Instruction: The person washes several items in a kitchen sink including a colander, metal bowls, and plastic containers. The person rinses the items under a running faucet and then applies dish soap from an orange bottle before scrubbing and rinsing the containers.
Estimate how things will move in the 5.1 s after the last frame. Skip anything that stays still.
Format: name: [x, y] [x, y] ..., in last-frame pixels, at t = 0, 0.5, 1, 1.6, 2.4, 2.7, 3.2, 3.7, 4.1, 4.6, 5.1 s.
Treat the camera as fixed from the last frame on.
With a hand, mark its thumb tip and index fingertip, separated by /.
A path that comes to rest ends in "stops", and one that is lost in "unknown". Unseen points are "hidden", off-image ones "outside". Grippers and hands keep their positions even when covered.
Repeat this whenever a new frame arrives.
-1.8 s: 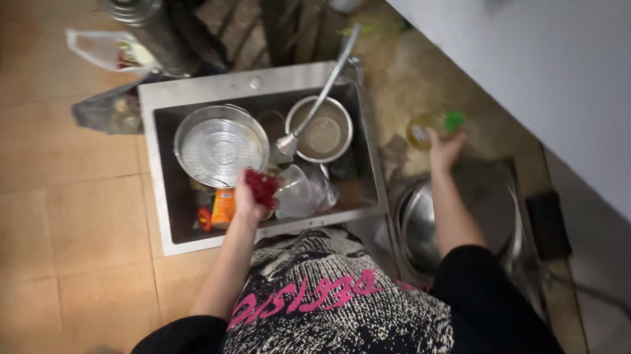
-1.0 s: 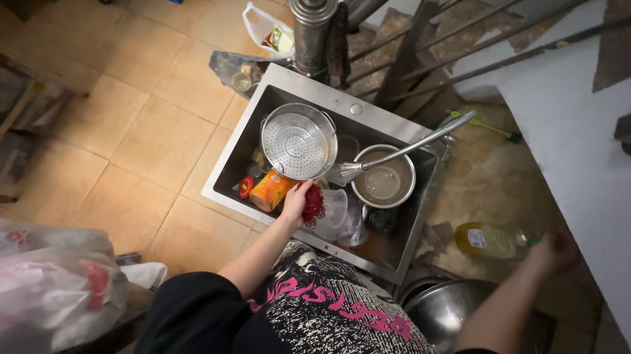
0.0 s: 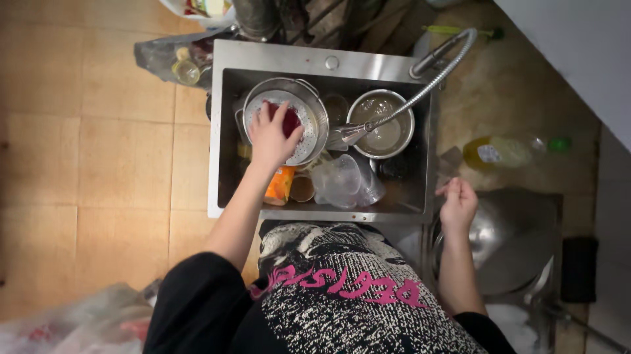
left hand: [302, 130]/[286, 102] [258, 139]/[246, 115] [237, 139]/[226, 119] [241, 147]/[231, 127] [246, 160]/[238, 140] [247, 158]/[241, 141] [249, 159]/[242, 143] [248, 180]/[241, 166] [247, 166]/[239, 151] [255, 176]/[250, 159] [249, 154]/[230, 145]
right hand: [454, 182]/[446, 191] [488, 233]/[489, 246] [460, 257]/[464, 241] [468, 302]/[482, 289] [485, 288]/[535, 276] [458, 264]/[507, 247] [441, 272]/[478, 253] [452, 252]/[494, 236] [447, 249]/[464, 229] [429, 200]/[435, 168] [351, 181]/[356, 170]

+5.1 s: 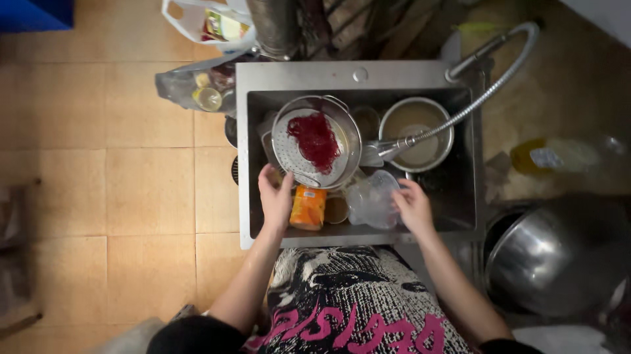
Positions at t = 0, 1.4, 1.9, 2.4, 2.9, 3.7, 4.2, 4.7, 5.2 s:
perforated metal steamer basket: [315, 143] [315, 171] [317, 169] [304, 160] [299, 157] [276, 159] [337, 174] [364, 175] [354, 172]
red mesh scrubber: [314, 140] [287, 158] [279, 150] [277, 159] [266, 178] [340, 159] [388, 130] [429, 105] [464, 84]
left hand: [291, 174]/[270, 165] [278, 183]/[266, 177] [276, 185]/[279, 178] [268, 170]/[270, 166] [260, 171]/[249, 158] [243, 176]/[261, 171] [317, 205]/[319, 207] [330, 199]/[329, 194] [302, 201]/[297, 205]
right hand: [395, 194]/[399, 182] [286, 182]/[277, 161] [278, 148]/[282, 142] [283, 178]/[276, 160] [264, 179]/[257, 186] [328, 158]/[337, 151] [341, 152]/[326, 144] [398, 171]/[371, 172] [458, 83]/[452, 75]

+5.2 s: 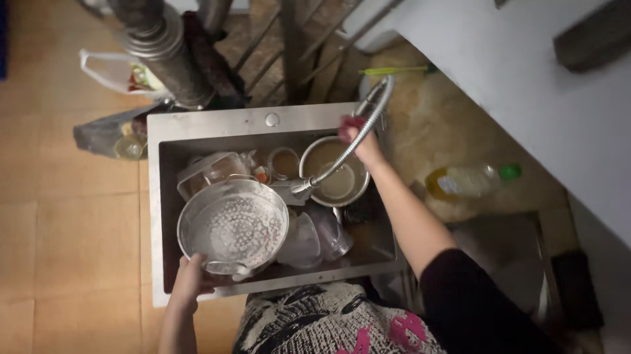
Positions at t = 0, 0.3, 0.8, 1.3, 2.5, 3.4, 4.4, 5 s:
perforated metal steamer basket: [234, 226] [227, 225] [231, 206] [219, 206] [174, 198] [226, 211] [243, 195] [223, 203]
red mesh scrubber: [352, 129] [320, 121] [316, 127] stops
flexible chrome faucet sprayer: [351, 149] [351, 149] [317, 153] [311, 175] stops
left hand: [202, 255]/[202, 259] [204, 262]/[197, 253] [210, 241]/[202, 229] [187, 234]/[182, 215] [137, 212]/[155, 192] [260, 199]/[259, 170] [192, 214]/[195, 204] [187, 218]/[166, 195]
right hand: [348, 128]/[343, 121] [334, 124]/[333, 120] [313, 170]/[275, 174] [202, 201]/[210, 179] [197, 219]/[191, 230] [282, 210]/[263, 206] [300, 200]/[279, 192] [282, 195]/[264, 192]

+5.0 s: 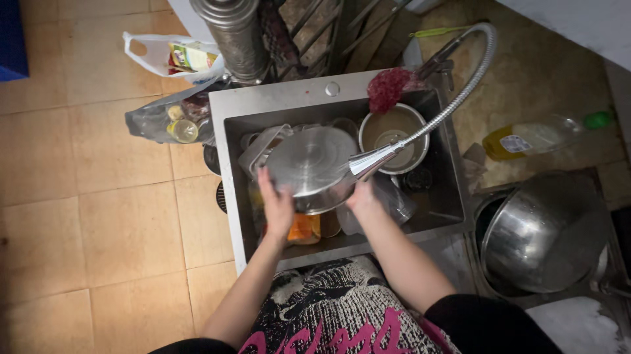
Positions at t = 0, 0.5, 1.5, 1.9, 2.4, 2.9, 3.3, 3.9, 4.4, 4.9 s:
perforated metal steamer basket: [312, 169] [333, 152] [332, 179] [371, 188] [316, 174] [328, 180] [315, 173] [352, 189] [359, 222] [285, 166]
left hand: [290, 184]/[263, 164] [327, 191]/[291, 161] [257, 178]/[291, 170] [326, 194]/[335, 196] [290, 194]/[266, 171] [299, 197]/[279, 177] [291, 193]/[267, 175] [314, 195]/[317, 192] [337, 160]/[344, 162] [244, 175]/[243, 163]
right hand: [364, 159]/[341, 159] [379, 146]/[360, 143] [320, 231]/[336, 229] [344, 202]/[341, 211] [299, 161]/[304, 167] [293, 190]/[294, 188] [313, 195]/[323, 192] [398, 186]/[389, 185] [414, 198]/[391, 208] [331, 174]/[324, 174]

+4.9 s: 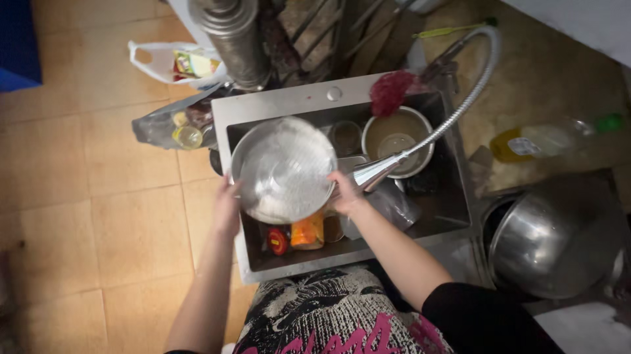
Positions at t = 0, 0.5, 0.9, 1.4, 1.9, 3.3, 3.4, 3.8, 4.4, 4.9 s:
perforated metal steamer basket: [284, 170] [367, 152] [451, 141] [453, 160] [342, 166] [297, 183] [311, 179] [383, 172] [505, 132] [545, 187]
left hand: [241, 180]/[241, 167] [324, 161]/[340, 161] [347, 172]/[348, 165] [345, 160]/[372, 157] [304, 167]/[298, 158] [252, 191]/[262, 189] [263, 177]/[277, 174] [324, 159]/[339, 163] [347, 167]/[355, 173] [360, 173]/[364, 172]
right hand: [331, 178]/[324, 178] [401, 180]/[417, 148] [458, 180]/[505, 145] [466, 197]/[512, 178] [385, 188]/[390, 168] [339, 171]/[333, 171] [354, 171]/[353, 173] [423, 186]/[437, 154] [508, 180]/[580, 152] [573, 233]/outside

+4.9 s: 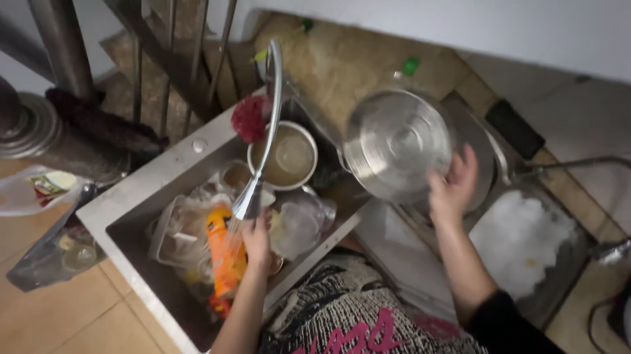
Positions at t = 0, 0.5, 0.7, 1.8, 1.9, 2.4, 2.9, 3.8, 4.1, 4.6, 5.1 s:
perforated metal steamer basket: [398, 146] [400, 159] [359, 148] [373, 124] [371, 121] [399, 90] [387, 87] stops
orange plastic bottle: [226, 251] [226, 251] [226, 251] [226, 251] [226, 251] [226, 251] [226, 251] [212, 255] [237, 249] [229, 246] [227, 266]
flexible chrome faucet sprayer: [270, 138] [270, 138] [270, 138] [270, 138] [270, 138] [270, 138] [266, 136] [286, 135] stops
left hand: [261, 213]/[267, 209] [348, 181]/[338, 171] [350, 173]/[315, 165] [371, 142]/[330, 143] [367, 138]/[330, 140] [309, 181]/[299, 177] [228, 205]/[232, 199] [216, 311]/[174, 282] [222, 300]/[197, 268] [222, 286]/[188, 266] [218, 315]/[186, 288]
right hand: [432, 172]/[469, 149] [440, 171]/[432, 172] [416, 151]/[416, 147] [369, 84]/[373, 61] [396, 94]/[401, 83] [430, 81]/[431, 84] [377, 113]/[380, 98] [268, 237]/[265, 211] [251, 222]/[252, 206] [248, 212]/[247, 202] [257, 215]/[266, 197]

